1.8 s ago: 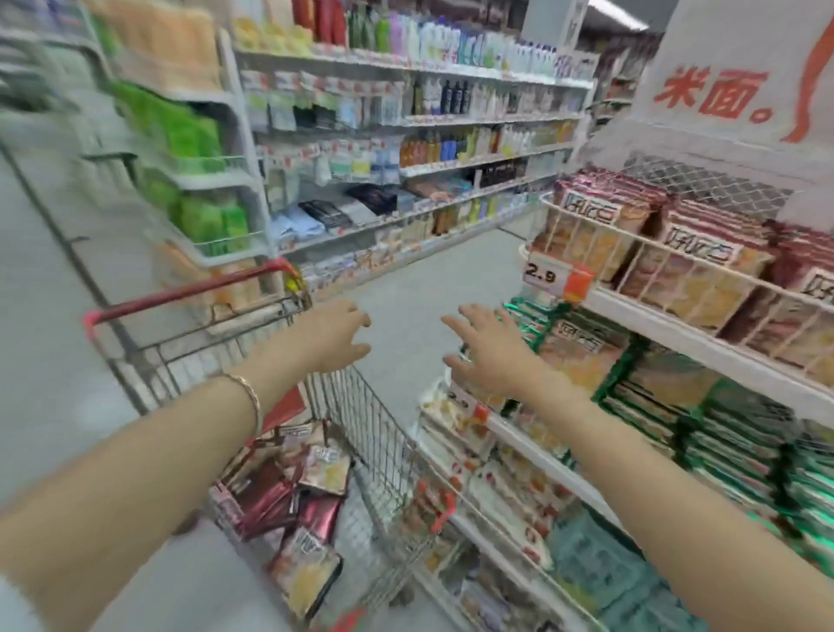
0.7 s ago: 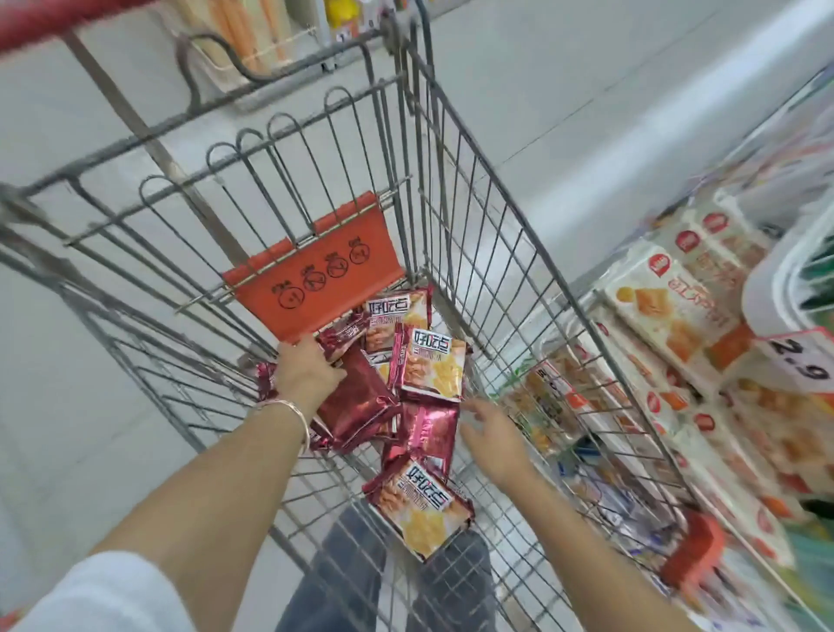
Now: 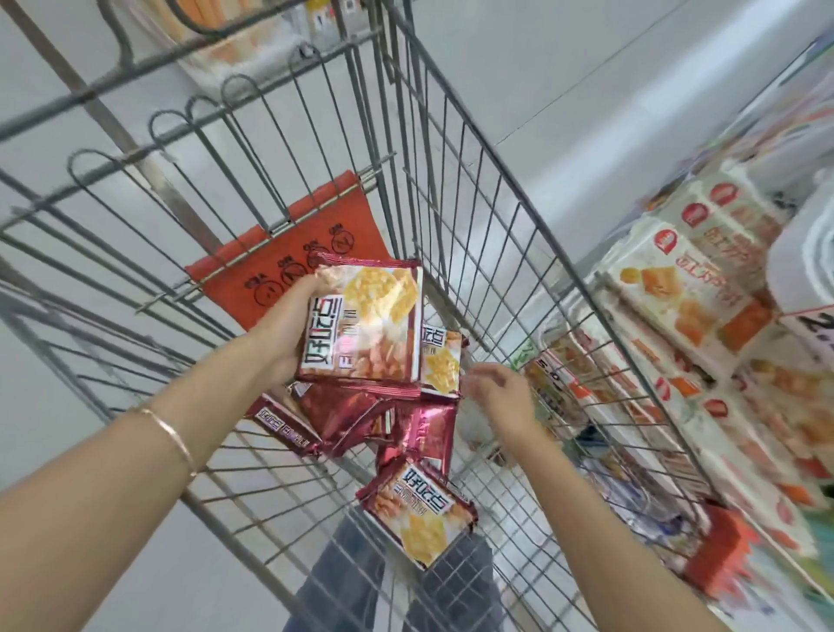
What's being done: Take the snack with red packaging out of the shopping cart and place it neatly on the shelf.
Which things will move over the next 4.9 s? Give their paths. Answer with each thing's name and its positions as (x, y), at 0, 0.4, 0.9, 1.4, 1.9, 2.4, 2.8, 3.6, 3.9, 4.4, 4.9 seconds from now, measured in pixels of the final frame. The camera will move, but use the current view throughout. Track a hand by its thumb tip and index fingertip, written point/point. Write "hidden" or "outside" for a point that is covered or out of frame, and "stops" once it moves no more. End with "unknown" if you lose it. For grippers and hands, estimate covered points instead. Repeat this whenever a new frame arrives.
red cracker packet: (362, 326) (392, 386) (354, 375) (359, 367) (393, 425) hidden hidden hidden hidden hidden hidden
red cracker packet: (417, 511) (417, 511) (411, 507) (442, 400) (496, 417) hidden hidden hidden hidden hidden hidden
left hand: (336, 294)/(346, 316) (387, 311)/(376, 341) (371, 324)/(330, 345) (332, 293)/(356, 339) (513, 419)/(455, 405) unknown
right hand: (473, 380)/(467, 370) (415, 357)/(422, 357) (433, 532)/(443, 496) (479, 376)/(464, 382) (521, 417)/(502, 401) unknown

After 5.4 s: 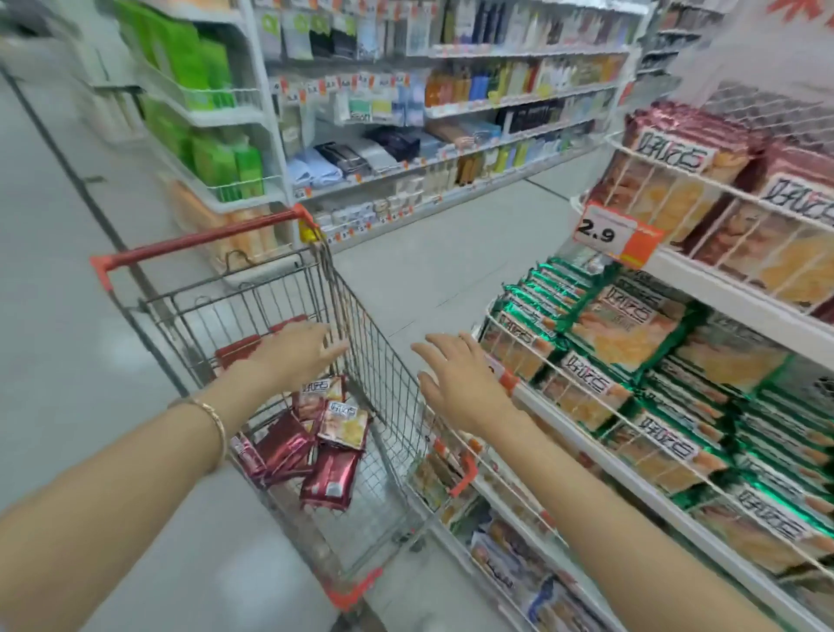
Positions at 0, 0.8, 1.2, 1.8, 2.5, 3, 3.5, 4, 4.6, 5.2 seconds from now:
red cracker packet: (343, 424) (343, 424) (340, 425) (288, 421) (293, 427) (286, 410) hidden hidden hidden hidden
red cracker packet: (331, 476) (331, 476) (331, 476) (324, 472) (317, 395) (317, 395) (323, 292) (633, 112) outside outside
red cracker packet: (281, 443) (281, 443) (287, 434) (256, 433) hidden hidden hidden hidden hidden hidden
left hand: (350, 344)/(328, 337) (295, 416)/(288, 432) (292, 418)/(294, 422) (284, 390)/(258, 399) (280, 384)/(292, 412) (310, 386)/(286, 401) (328, 279)/(319, 291) (647, 89)/(603, 113) outside (787, 52)/(784, 36)
right hand: (422, 373)/(416, 346) (349, 442)/(361, 434) (342, 437)/(352, 447) (332, 471)/(351, 458) (309, 423)/(316, 397) (325, 371)/(341, 378) (340, 287)/(336, 309) (650, 106)/(657, 152) outside outside

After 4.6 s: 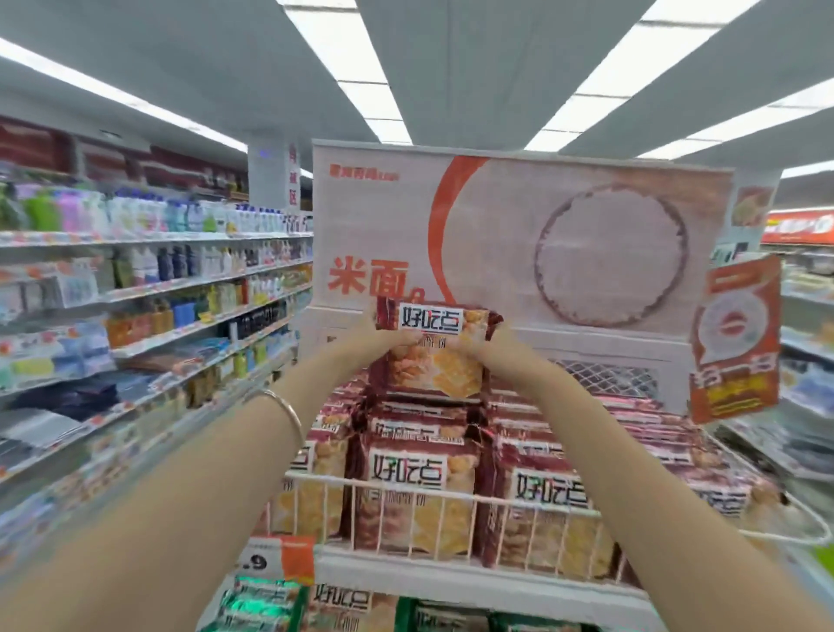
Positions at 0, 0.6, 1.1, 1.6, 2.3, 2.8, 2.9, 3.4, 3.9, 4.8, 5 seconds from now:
red cracker packet: (434, 352) (417, 365) (356, 416) hidden hidden hidden hidden hidden hidden hidden hidden
left hand: (430, 342)/(414, 326) (324, 343)/(319, 329) outside outside outside outside outside outside outside unknown
right hand: (446, 346)/(455, 342) (439, 336)/(484, 287) outside outside outside outside outside outside outside outside outside

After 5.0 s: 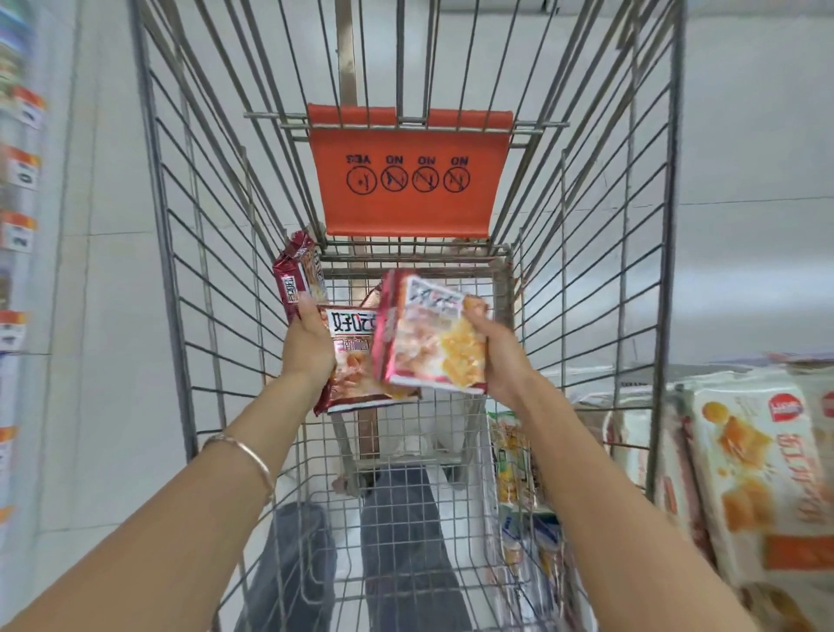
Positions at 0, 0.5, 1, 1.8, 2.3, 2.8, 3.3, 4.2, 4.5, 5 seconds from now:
red cracker packet: (352, 358) (322, 365) hidden hidden hidden hidden hidden hidden hidden hidden
red cracker packet: (433, 332) (415, 366) hidden hidden hidden hidden hidden hidden hidden hidden
red cracker packet: (377, 365) (377, 365) (377, 365) (377, 365) (377, 365) (377, 365) (377, 365) (386, 339) (387, 339) (371, 367)
left hand: (290, 279)/(329, 316) (409, 368)/(388, 354) unknown
right hand: (463, 315)/(445, 327) (429, 358)/(426, 356) unknown

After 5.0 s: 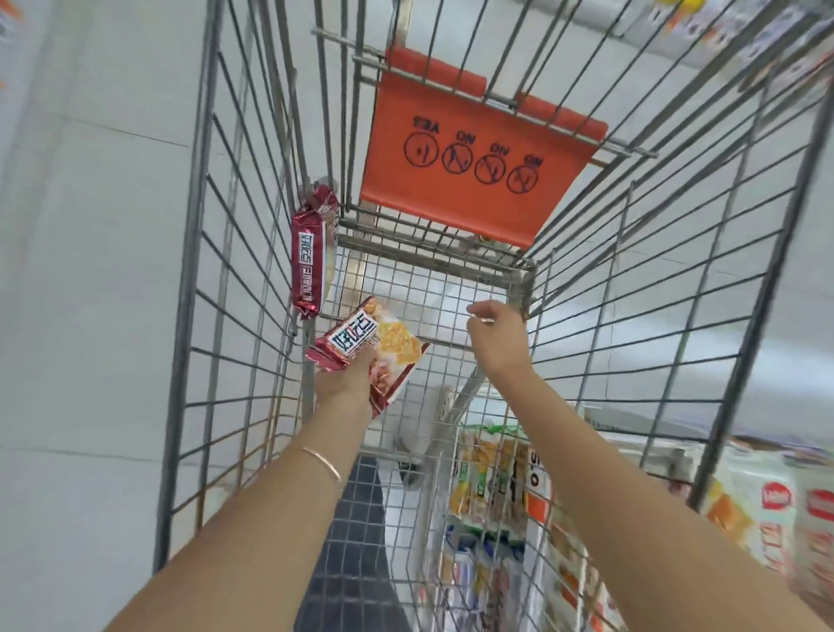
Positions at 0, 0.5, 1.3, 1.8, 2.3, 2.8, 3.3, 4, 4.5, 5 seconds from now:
red cracker packet: (369, 352) (330, 383) (332, 398) (346, 385) (351, 352) (372, 332) hidden hidden hidden hidden
red cracker packet: (313, 253) (308, 265) (375, 287) (424, 323) (419, 344) (438, 361) hidden hidden hidden hidden
left hand: (378, 346)/(355, 362) (344, 377)/(323, 383) (342, 386)/(322, 390) (329, 369)/(334, 380) (426, 341)/(376, 337) (448, 347)/(411, 338) unknown
right hand: (477, 321)/(468, 310) (295, 219)/(295, 178) (386, 293)/(406, 292) (457, 324)/(447, 323) (405, 389)/(411, 386) (472, 324)/(436, 366) unknown

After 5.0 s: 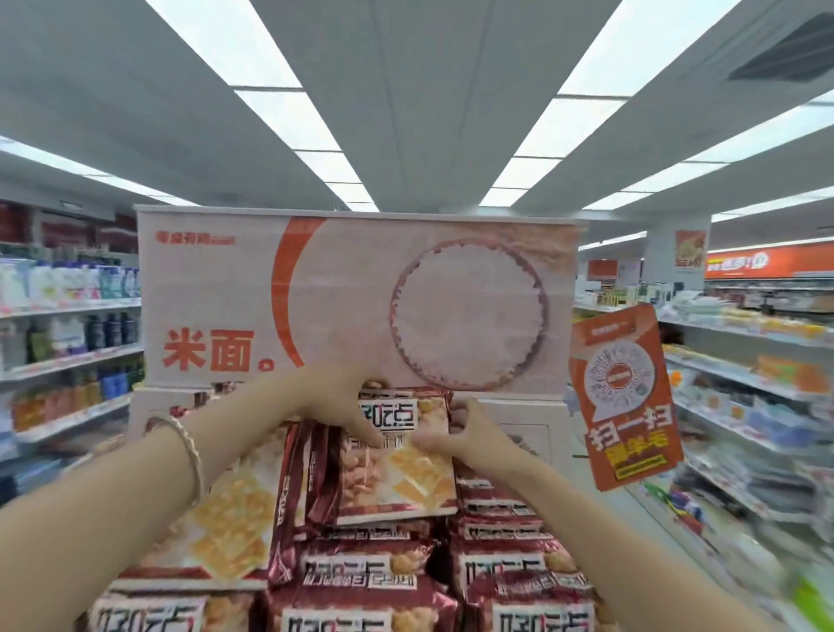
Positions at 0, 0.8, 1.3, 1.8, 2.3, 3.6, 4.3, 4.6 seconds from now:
red cracker packet: (215, 508) (215, 508) (215, 508) (215, 508) (215, 508) (148, 501) (171, 497) (167, 501)
red cracker packet: (394, 456) (401, 442) (387, 448) (387, 452) (383, 452) (332, 457) (378, 441) (374, 443)
left hand: (381, 452)/(390, 398) (372, 429)/(402, 383) (354, 450)/(380, 369) (345, 469)/(386, 373) (203, 478)/(187, 342) (174, 518)/(177, 387) (198, 535)/(167, 394) (198, 541)/(163, 396)
right hand: (399, 442)/(435, 406) (411, 444)/(439, 384) (392, 506)/(384, 395) (396, 514)/(380, 417) (363, 482)/(371, 416) (186, 569)/(244, 418) (360, 460)/(395, 377) (362, 480)/(378, 394)

